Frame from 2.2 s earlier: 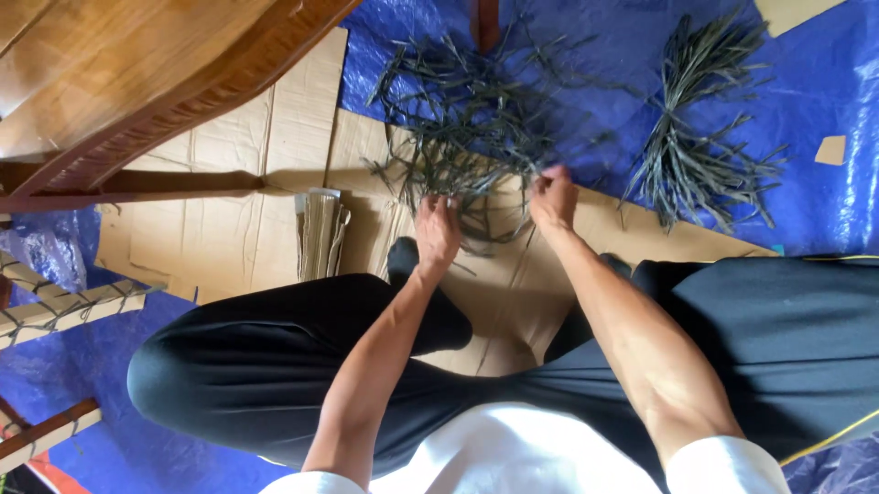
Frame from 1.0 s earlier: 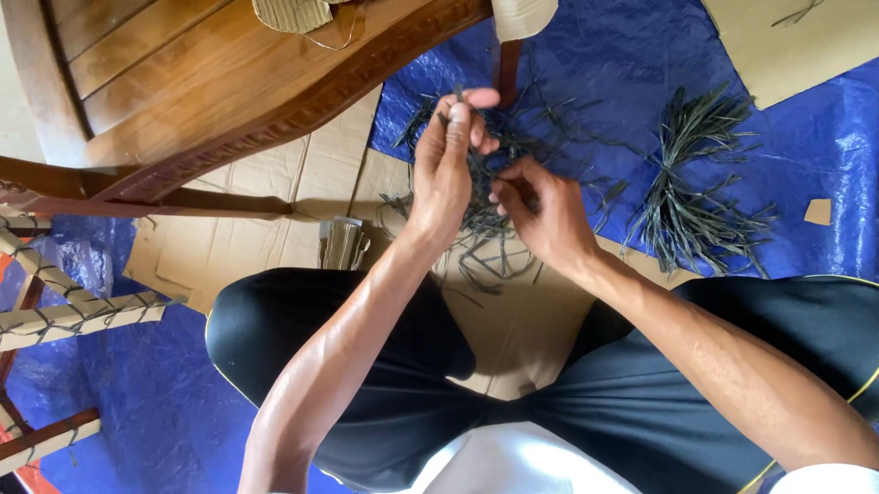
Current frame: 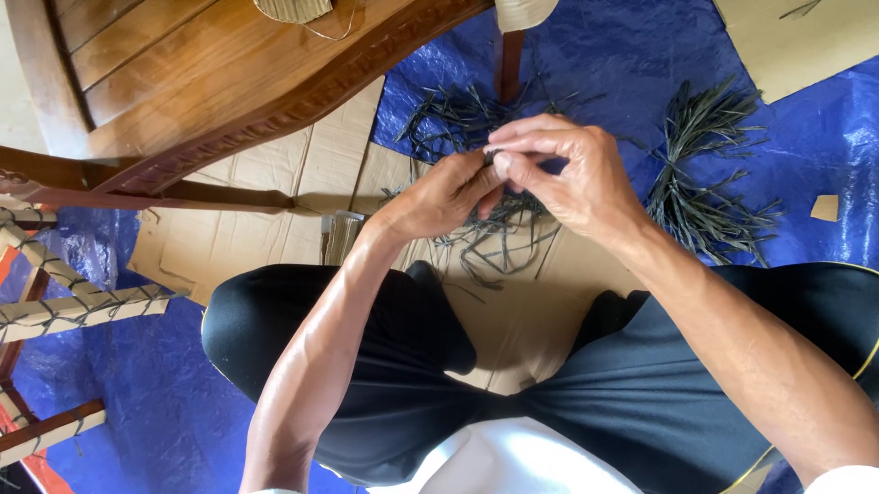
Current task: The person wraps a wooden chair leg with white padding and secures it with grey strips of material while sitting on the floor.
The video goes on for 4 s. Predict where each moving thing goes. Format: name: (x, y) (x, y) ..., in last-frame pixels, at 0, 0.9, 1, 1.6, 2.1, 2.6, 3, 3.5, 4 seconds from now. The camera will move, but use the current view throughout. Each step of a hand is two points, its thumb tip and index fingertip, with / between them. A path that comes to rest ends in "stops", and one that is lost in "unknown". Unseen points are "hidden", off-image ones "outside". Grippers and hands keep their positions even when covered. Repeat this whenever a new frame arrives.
bunch of grey strips: (494, 155) (618, 151) (637, 153) (620, 112) (533, 155) (538, 148) (530, 161) (515, 180) (509, 188)
left hand: (508, 164)/(502, 194) (433, 187)/(428, 176) (433, 207)/(427, 198) (449, 155)/(447, 141) (492, 151)/(496, 138) (462, 116)/(449, 69) (500, 144)/(508, 147) (470, 123)/(480, 127) (456, 110)/(464, 107)
right hand: (501, 163)/(492, 146) (654, 58)/(648, 78) (667, 60)/(658, 85) (588, 105)/(589, 112) (517, 169)/(515, 174) (519, 162)/(513, 175) (508, 171)/(499, 182) (503, 196)/(494, 199) (500, 206)/(493, 209)

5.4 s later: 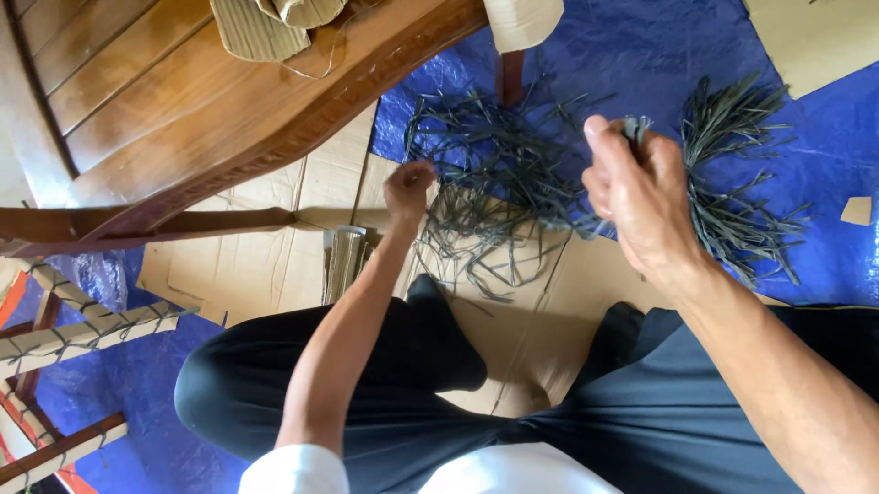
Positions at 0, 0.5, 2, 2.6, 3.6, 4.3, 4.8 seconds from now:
bunch of grey strips: (629, 148) (567, 179) (626, 146) (582, 173) (587, 194) (611, 161) (663, 118)
left hand: (432, 173)/(430, 167) (490, 215)/(498, 214) (422, 167)/(422, 160) (438, 179)/(442, 170) (465, 206)/(474, 198) (462, 198)/(473, 190) (454, 204)/(474, 191)
right hand: (591, 126)/(618, 170) (570, 130)/(518, 144) (589, 126)/(603, 168) (539, 176)/(527, 156) (534, 189)/(523, 156) (584, 146)/(582, 178) (646, 89)/(635, 113)

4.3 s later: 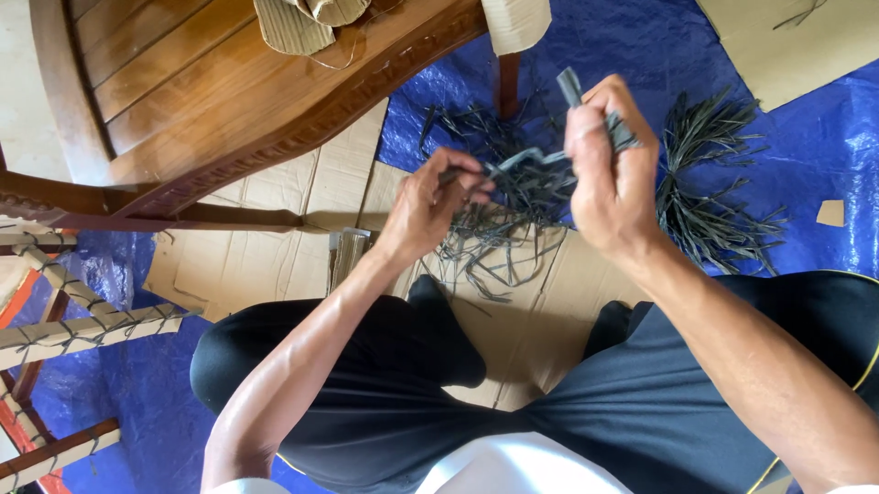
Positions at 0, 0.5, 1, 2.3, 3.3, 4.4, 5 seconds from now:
bunch of grey strips: (604, 134) (647, 96) (623, 101) (596, 107) (643, 93) (583, 136) (738, 113)
left hand: (472, 182)/(482, 177) (466, 179)/(484, 167) (511, 183)/(515, 178) (486, 125)/(477, 114) (432, 245)/(434, 239) (518, 191)/(526, 188) (504, 237)/(499, 225)
right hand: (581, 120)/(579, 152) (632, 69)/(624, 95) (592, 78)/(582, 123) (565, 98)/(561, 121) (623, 68)/(601, 117) (581, 102)/(531, 107) (770, 41)/(719, 115)

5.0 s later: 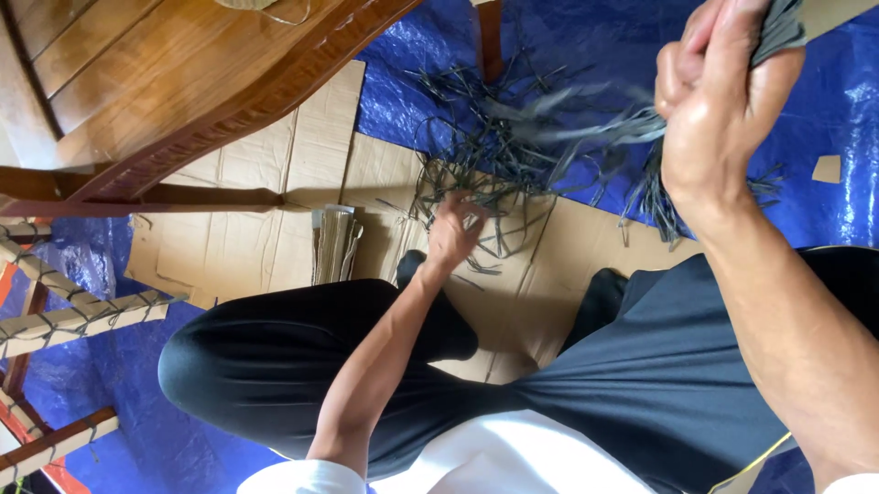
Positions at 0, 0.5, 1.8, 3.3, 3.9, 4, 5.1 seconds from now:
bunch of grey strips: (714, 82) (605, 109) (656, 77) (511, 149) (542, 147) (516, 175) (586, 114)
left hand: (487, 218)/(482, 205) (452, 152)/(456, 141) (455, 225)/(462, 209) (451, 157)/(449, 138) (418, 147)/(412, 131) (422, 150)/(416, 134) (382, 141)/(379, 118)
right hand: outside/(696, 85) (589, 53)/(587, 117) (632, 28)/(633, 98) (494, 156)/(504, 161) (508, 130)/(514, 155) (486, 153)/(477, 178) (587, 78)/(565, 119)

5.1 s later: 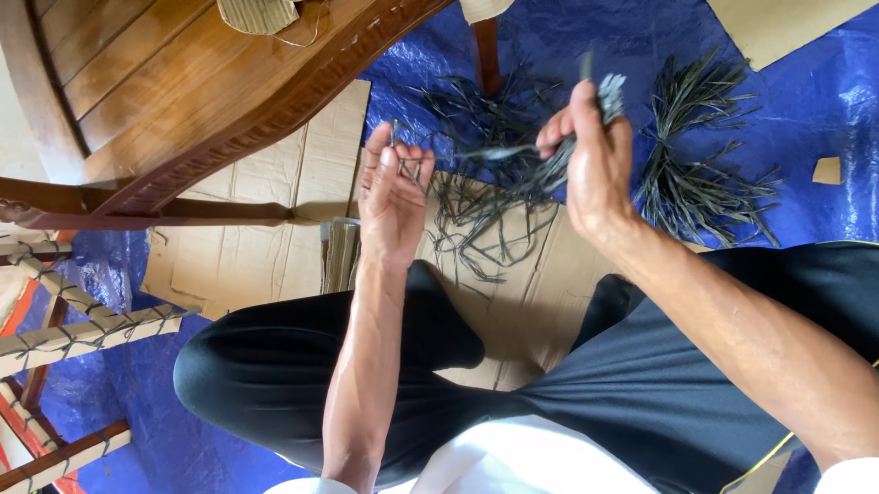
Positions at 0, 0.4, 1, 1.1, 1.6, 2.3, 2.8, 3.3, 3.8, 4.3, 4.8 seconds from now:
bunch of grey strips: (588, 123) (622, 104) (499, 176) (496, 170) (530, 142) (584, 119) (517, 147) (574, 121) (559, 143) (556, 131) (669, 106)
left hand: (391, 152)/(387, 129) (421, 158)/(417, 137) (477, 185)/(469, 147) (478, 174)/(468, 140) (450, 137)/(445, 129) (425, 188)/(420, 183) (482, 145)/(484, 133) (427, 217)/(410, 213) (422, 194)/(423, 182) (537, 152)/(517, 137) (553, 172)/(544, 157)
right hand: (588, 89)/(567, 129) (621, 64)/(588, 98) (468, 208)/(487, 182) (471, 197)/(492, 178) (519, 151)/(538, 175) (552, 97)/(561, 123) (486, 169)/(503, 174) (558, 108)/(554, 122) (524, 137)/(552, 153) (529, 130)/(542, 136) (646, 101)/(635, 109)

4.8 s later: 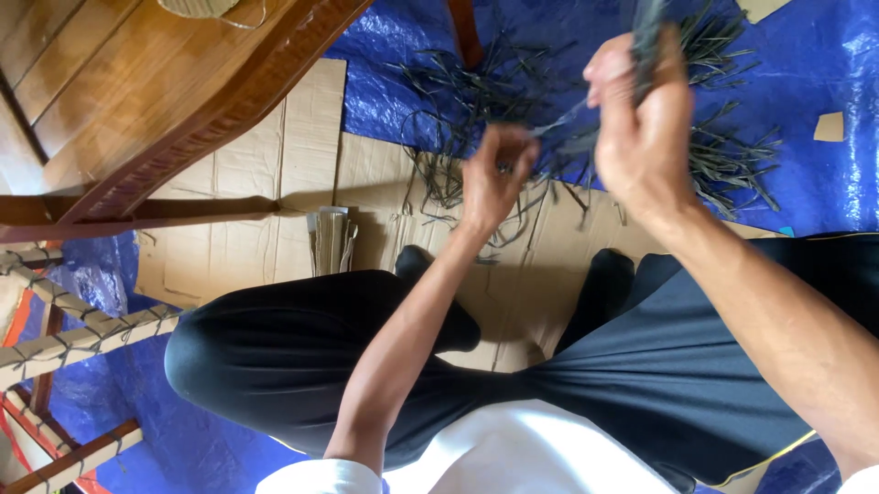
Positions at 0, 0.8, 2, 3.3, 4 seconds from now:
bunch of grey strips: (640, 75) (596, 110) (514, 122) (472, 122) (455, 132)
left hand: (532, 151)/(522, 136) (420, 142)/(416, 133) (350, 134)/(343, 121) (449, 136)/(413, 60) (443, 121)/(429, 113)
right hand: (615, 71)/(606, 80) (562, 81)/(584, 136) (488, 119)/(494, 148) (465, 141)/(455, 140) (451, 149)/(453, 137)

